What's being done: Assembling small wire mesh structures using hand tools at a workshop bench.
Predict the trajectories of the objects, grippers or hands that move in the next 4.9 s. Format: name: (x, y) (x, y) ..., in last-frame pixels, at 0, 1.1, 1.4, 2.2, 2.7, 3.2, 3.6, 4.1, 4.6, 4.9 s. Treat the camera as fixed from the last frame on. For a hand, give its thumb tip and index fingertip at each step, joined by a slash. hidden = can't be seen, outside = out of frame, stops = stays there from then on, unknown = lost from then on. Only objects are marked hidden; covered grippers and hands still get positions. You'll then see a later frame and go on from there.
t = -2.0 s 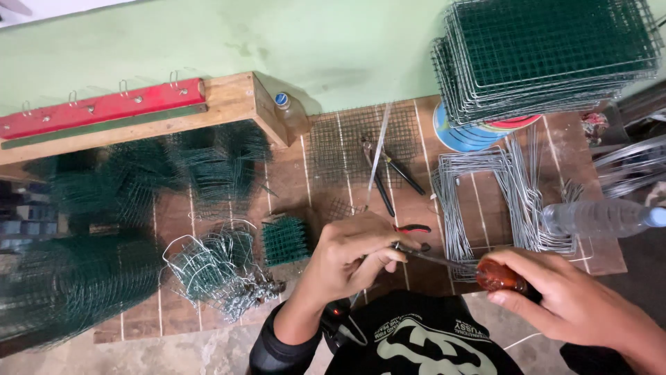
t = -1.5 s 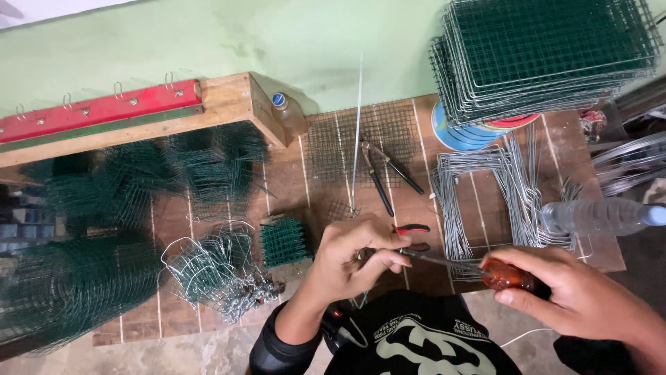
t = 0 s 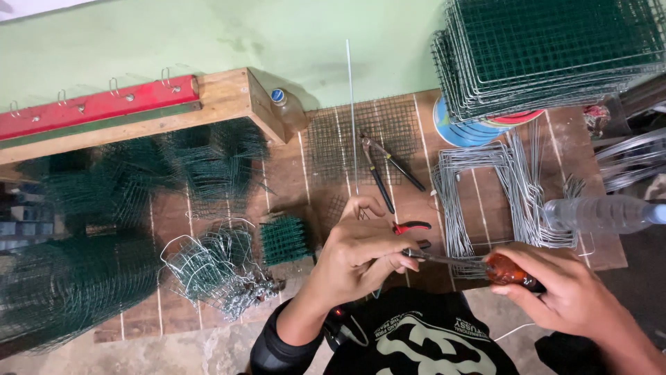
screwdriver-like tool with amber handle: (485, 267) (486, 250) (478, 263) (490, 262) (490, 257) (488, 255) (489, 255) (483, 243) (464, 235) (456, 229)
bent wire frame with small mesh panel: (364, 219) (370, 215) (357, 215) (365, 209) (365, 213) (361, 214) (373, 214) (371, 211) (394, 237) (383, 256)
left hand: (412, 256)/(417, 248) (425, 260)/(425, 243) (408, 250)/(412, 253) (423, 264)/(423, 252) (426, 267)/(427, 254) (424, 256)/(426, 249) (428, 260)/(444, 234) (413, 252)/(437, 240) (406, 235)/(416, 216) (400, 230)/(405, 214)
right hand: (500, 290)/(498, 249) (504, 238)/(511, 227) (490, 278)/(500, 245) (505, 258)/(511, 243) (491, 260)/(518, 236) (499, 250)/(519, 233) (500, 242)/(515, 233) (483, 244)/(499, 231) (461, 251)/(469, 235) (450, 244)/(464, 231)

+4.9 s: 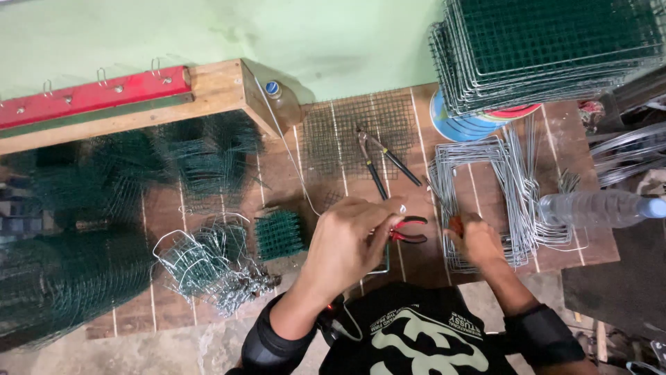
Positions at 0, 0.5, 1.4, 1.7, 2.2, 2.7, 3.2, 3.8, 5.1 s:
red-handled needle-nose pliers: (395, 229) (395, 229) (418, 221) (418, 225) (404, 232) (380, 245) (364, 258) (374, 266) (392, 261)
bent wire frame with small mesh panel: (379, 247) (370, 244) (366, 239) (370, 234) (362, 233) (364, 228) (364, 226) (363, 240) (367, 273)
left hand: (396, 221)/(401, 204) (382, 221)/(383, 199) (357, 205)/(363, 185) (371, 208)/(367, 168) (365, 198)/(366, 171) (368, 204)/(366, 173) (371, 200)/(368, 184) (372, 209)/(377, 198) (389, 244)/(387, 229)
right hand: (445, 235)/(459, 223) (439, 224)/(451, 202) (413, 237)/(415, 225) (403, 238)/(412, 215) (400, 245)/(404, 224) (417, 230)/(436, 229) (412, 235)/(427, 230) (424, 243)/(432, 227) (429, 247)/(448, 235)

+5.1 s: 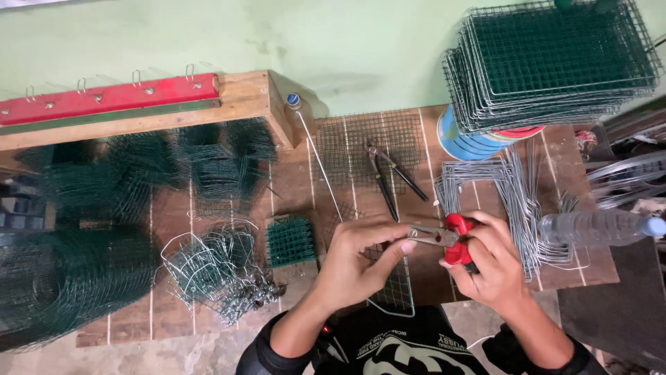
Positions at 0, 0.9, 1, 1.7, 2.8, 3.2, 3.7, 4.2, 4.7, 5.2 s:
red-handled needle-nose pliers: (450, 237) (461, 247) (460, 248) (463, 246) (432, 228) (408, 243) (397, 242) stops
bent wire frame with small mesh panel: (389, 273) (398, 274) (400, 275) (402, 278) (369, 220) (349, 194) (335, 177) (351, 165) (361, 171) (356, 165)
left hand: (411, 245)/(409, 231) (420, 253)/(424, 238) (419, 252)/(425, 238) (425, 257)/(427, 241) (370, 191)/(371, 192) (325, 171)/(322, 168) (301, 167)/(295, 173) (323, 185)/(313, 192) (343, 191)/(347, 185) (348, 200)/(346, 187)
right hand: (442, 254)/(460, 243) (446, 251)/(469, 245) (446, 249)/(468, 246) (466, 237)/(473, 240) (430, 241)/(437, 236) (410, 254)/(417, 243) (396, 248)/(402, 242) (383, 198)/(377, 199) (399, 195)/(403, 206) (401, 191)/(396, 196)

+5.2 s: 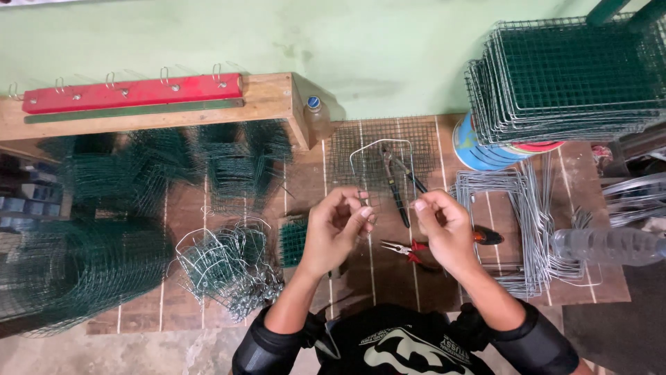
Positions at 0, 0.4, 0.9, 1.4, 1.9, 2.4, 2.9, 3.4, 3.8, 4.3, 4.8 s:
screwdriver-like tool with amber handle: (475, 235) (475, 235) (475, 235) (475, 235) (475, 235) (475, 235) (467, 261) (524, 321) (513, 349) (474, 317) (470, 315)
bent wire frame with small mesh panel: (377, 177) (373, 179) (365, 185) (374, 231) (380, 289) (375, 262) (391, 269) (405, 269) (408, 272) (400, 274) (400, 271)
left hand: (368, 210)/(366, 197) (366, 213)/(363, 201) (369, 225)/(359, 206) (353, 222)/(360, 205) (382, 273)/(390, 249) (370, 242)/(372, 235) (384, 238)/(384, 226) (389, 240)/(384, 227) (387, 243)/(386, 227) (379, 245)/(376, 229) (380, 243)/(375, 229)
right hand: (419, 205)/(413, 209) (422, 206)/(416, 206) (424, 205)/(422, 210) (425, 217)/(428, 216) (417, 247)/(421, 242) (456, 227)/(458, 222) (467, 259)/(465, 243) (480, 264)/(477, 235) (462, 270)/(460, 242) (453, 266)/(444, 243) (453, 264)/(436, 249)

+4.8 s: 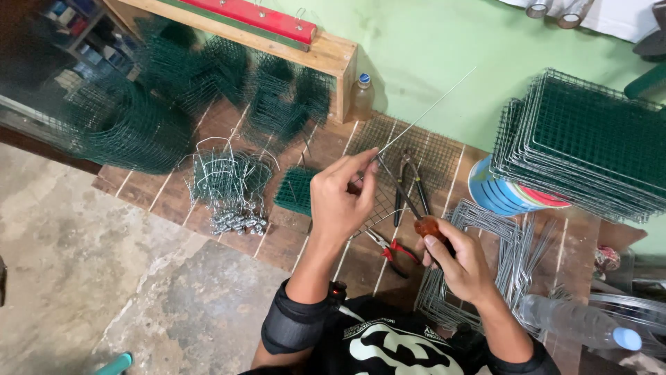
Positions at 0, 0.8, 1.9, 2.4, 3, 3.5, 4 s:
screwdriver-like tool with amber handle: (420, 221) (419, 220) (420, 217) (422, 218) (426, 227) (433, 238) (436, 245)
bent wire frame with small mesh panel: (379, 196) (377, 200) (378, 200) (380, 201) (379, 203) (374, 206) (376, 217)
left hand: (374, 164)/(375, 148) (372, 164)/(371, 156) (375, 165)/(373, 158) (374, 165)/(376, 156) (374, 173)/(377, 165) (375, 191)/(375, 185) (379, 203)/(375, 198)
right hand: (428, 239)/(419, 225) (426, 237)/(413, 229) (417, 236)/(423, 218) (417, 235)/(425, 218) (424, 242)/(423, 232) (436, 253)/(429, 257) (447, 257)/(434, 266)

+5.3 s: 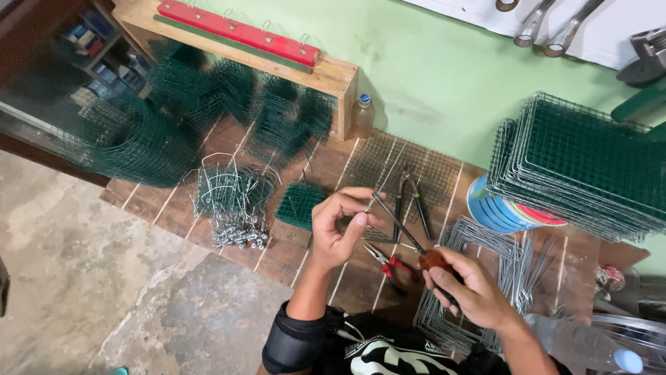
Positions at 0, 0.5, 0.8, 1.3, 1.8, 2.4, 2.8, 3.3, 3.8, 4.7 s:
bent wire frame with small mesh panel: (371, 226) (372, 228) (373, 231) (374, 230) (374, 228) (373, 230) (373, 232) (374, 234) (370, 234) (356, 244)
left hand: (364, 212)/(361, 213) (363, 212)/(362, 214) (360, 206)/(370, 207) (365, 205)/(374, 213) (369, 213)/(375, 221) (367, 220)/(368, 231) (366, 219)/(376, 230) (370, 221)/(377, 229) (368, 217)/(375, 228) (375, 203)/(385, 212)
right hand: (432, 271)/(422, 271) (429, 270)/(424, 274) (428, 269)/(424, 275) (429, 268)/(423, 268) (433, 272)/(425, 267) (439, 273)/(431, 261) (440, 274)/(436, 253) (437, 276)/(430, 265) (435, 272)/(438, 251) (450, 269)/(452, 240)

